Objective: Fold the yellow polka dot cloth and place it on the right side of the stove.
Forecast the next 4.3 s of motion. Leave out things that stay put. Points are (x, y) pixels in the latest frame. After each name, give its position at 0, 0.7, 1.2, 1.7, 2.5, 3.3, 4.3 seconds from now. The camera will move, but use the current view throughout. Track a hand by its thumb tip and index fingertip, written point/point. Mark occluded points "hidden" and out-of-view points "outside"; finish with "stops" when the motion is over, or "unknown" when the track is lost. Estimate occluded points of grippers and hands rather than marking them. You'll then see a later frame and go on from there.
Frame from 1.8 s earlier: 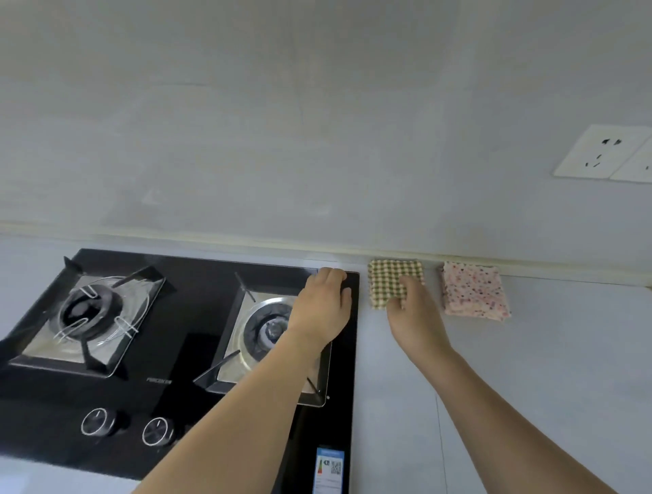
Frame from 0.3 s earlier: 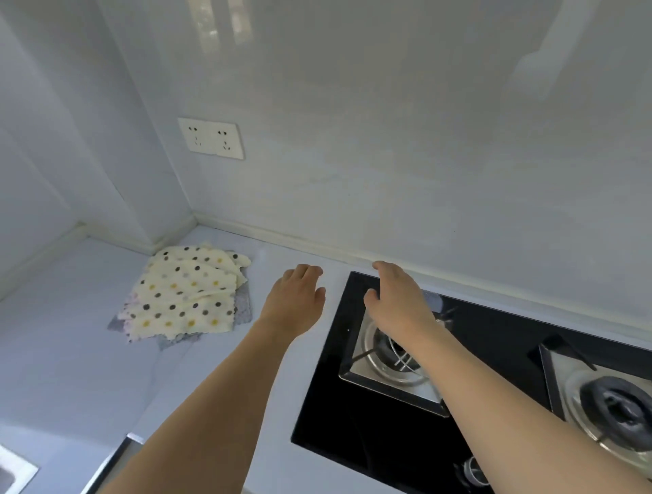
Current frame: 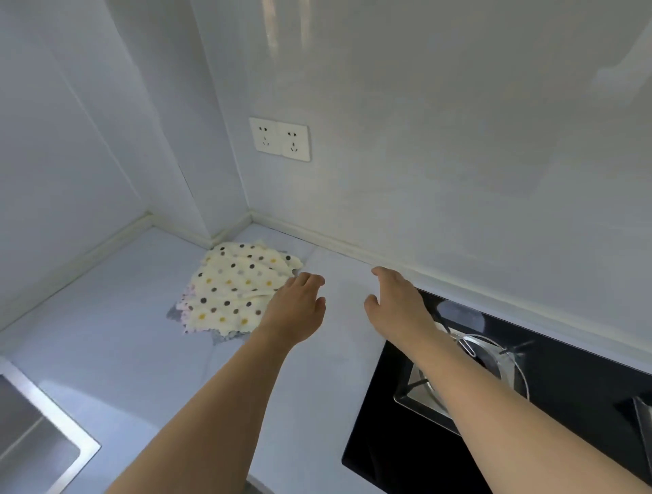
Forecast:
yellow polka dot cloth: (234, 291) (234, 291) (239, 294) (237, 291) (241, 363) (271, 357) (277, 368)
left hand: (320, 294)/(321, 278) (244, 312)/(252, 315) (249, 331)/(248, 330) (244, 320)/(248, 319) (163, 324)/(177, 332) (223, 323)/(233, 319) (230, 355)/(235, 363)
right hand: (373, 293)/(375, 266) (266, 322)/(266, 314) (265, 336)/(269, 326) (270, 324)/(270, 324) (248, 345)/(256, 338) (311, 344)/(308, 339) (300, 399)/(299, 403)

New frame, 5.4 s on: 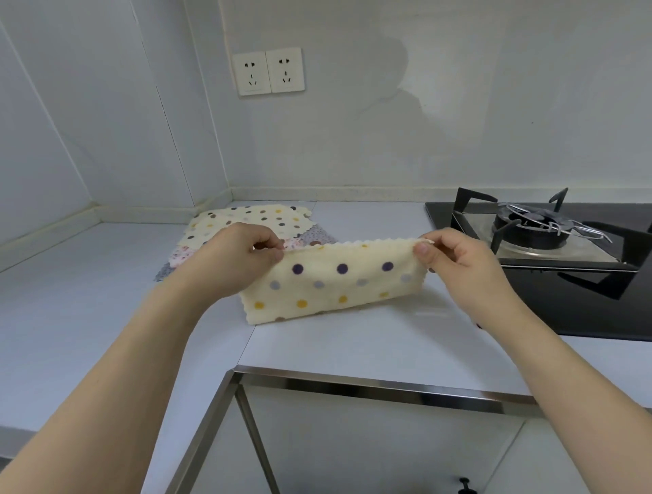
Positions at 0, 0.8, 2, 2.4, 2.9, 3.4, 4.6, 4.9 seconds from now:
yellow polka dot cloth: (334, 279) (357, 267) (349, 291) (362, 295) stops
left hand: (280, 247)/(285, 255) (278, 232)/(277, 241) (279, 278)/(284, 280) (350, 277)/(360, 271) (373, 298)/(355, 266) (375, 303)/(353, 267) stops
right hand: (418, 244)/(413, 253) (460, 202)/(449, 210) (407, 246)/(396, 246) (410, 256)/(398, 256) (382, 265)/(383, 259) (407, 271)/(424, 271) (401, 254)/(405, 267) (400, 257)/(410, 249)

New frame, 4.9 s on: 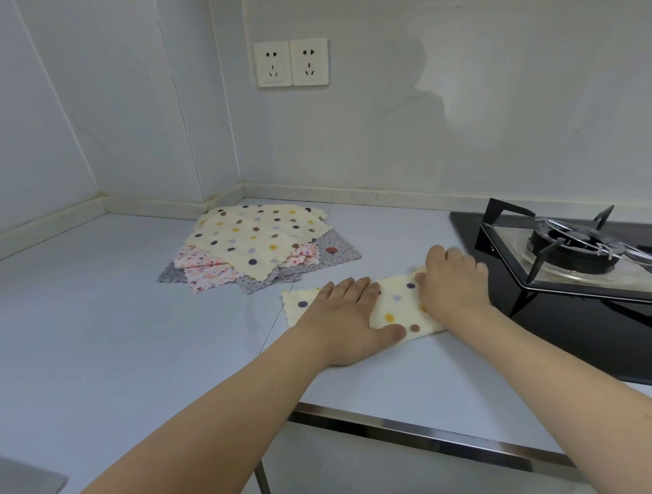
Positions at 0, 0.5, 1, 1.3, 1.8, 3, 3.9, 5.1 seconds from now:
yellow polka dot cloth: (382, 309) (384, 307) (382, 307) (378, 310) (359, 317) (328, 349) (355, 311) (365, 300)
left hand: (401, 325)/(377, 280) (400, 324)/(376, 279) (400, 325)/(376, 280) (400, 327)/(374, 279) (347, 320)/(331, 284) (242, 402)/(264, 362) (331, 276)/(320, 286) (377, 322)/(373, 297)
right hand: (426, 271)/(438, 263) (424, 270)/(426, 279) (426, 266)/(435, 254) (397, 293)/(394, 272) (378, 290)/(390, 266) (341, 422)/(357, 412) (403, 295)/(415, 306) (396, 293)/(398, 293)

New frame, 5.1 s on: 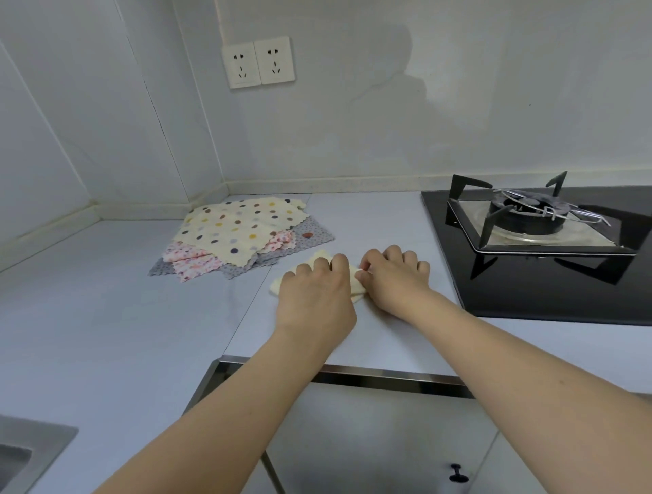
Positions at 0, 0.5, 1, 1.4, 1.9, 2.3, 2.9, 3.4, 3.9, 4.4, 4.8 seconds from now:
yellow polka dot cloth: (331, 273) (324, 277) (326, 283) (325, 289) (327, 290) (333, 292) (340, 267) (356, 237) (446, 136) outside outside
left hand: (338, 289)/(335, 268) (339, 307)/(322, 291) (343, 321)/(316, 290) (335, 303)/(316, 285) (323, 300)/(302, 270) (317, 271)/(297, 276) (320, 238)/(323, 246) (332, 204)/(330, 219) (416, 71)/(413, 97) (648, 43)/(644, 69) outside
right hand: (360, 266)/(364, 266) (361, 267)/(373, 268) (360, 268)/(370, 268) (361, 267)/(369, 267) (361, 267)/(371, 267) (363, 270)/(382, 272) (367, 239)/(361, 242) (390, 192)/(387, 200) (498, 59)/(490, 82) outside outside

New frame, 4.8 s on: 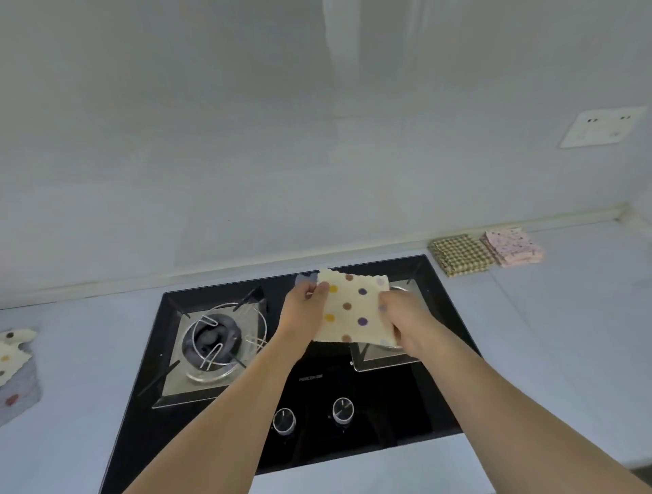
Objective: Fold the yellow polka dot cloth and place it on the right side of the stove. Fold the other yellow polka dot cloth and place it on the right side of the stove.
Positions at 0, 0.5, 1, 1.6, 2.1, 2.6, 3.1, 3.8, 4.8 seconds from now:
yellow polka dot cloth: (352, 309) (487, 292) (578, 250) (570, 241) (567, 243) (567, 243) hidden hidden hidden
yellow polka dot cloth: (10, 356) (10, 356) (10, 356) (10, 356) (10, 356) (10, 356) (10, 356) (10, 356) outside
left hand: (320, 280)/(324, 289) (470, 274)/(473, 277) (560, 237)/(567, 237) (557, 218)/(554, 225) (505, 233)/(495, 227) (350, 259)/(338, 243) (201, 297)/(194, 278) outside outside
right hand: (381, 301)/(372, 299) (530, 277)/(516, 278) (611, 238)/(605, 241) (607, 233)/(601, 226) (552, 234)/(547, 219) (408, 245)/(403, 223) (251, 284)/(250, 259) (26, 345)/(39, 316) outside

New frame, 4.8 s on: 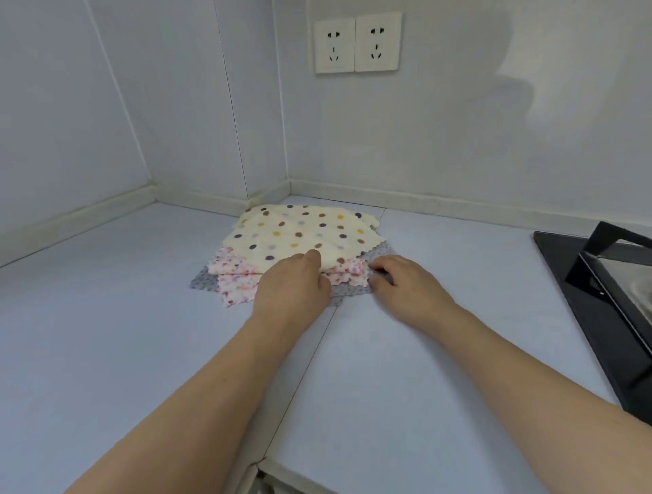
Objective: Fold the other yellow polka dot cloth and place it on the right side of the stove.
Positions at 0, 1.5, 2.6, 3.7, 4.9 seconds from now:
yellow polka dot cloth: (298, 236) (428, 247) (407, 343) (418, 341) (422, 347)
left hand: (315, 270)/(311, 270) (331, 74)/(360, 95) (328, 409)/(339, 403) (337, 351)/(341, 361) (314, 323)/(303, 317)
right hand: (373, 274)/(368, 272) (607, 79)/(572, 95) (547, 401)/(517, 389) (541, 401)/(524, 398) (646, 382)/outside

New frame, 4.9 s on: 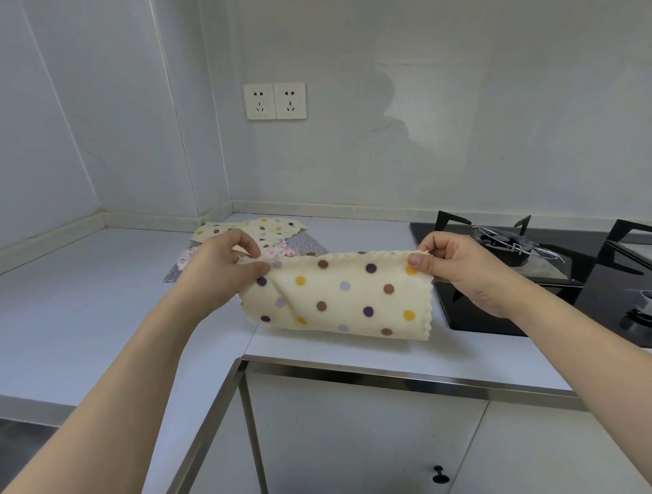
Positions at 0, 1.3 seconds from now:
left hand: (267, 265)/(260, 261) (328, 279)/(331, 274)
right hand: (409, 259)/(417, 261) (364, 269)/(364, 264)

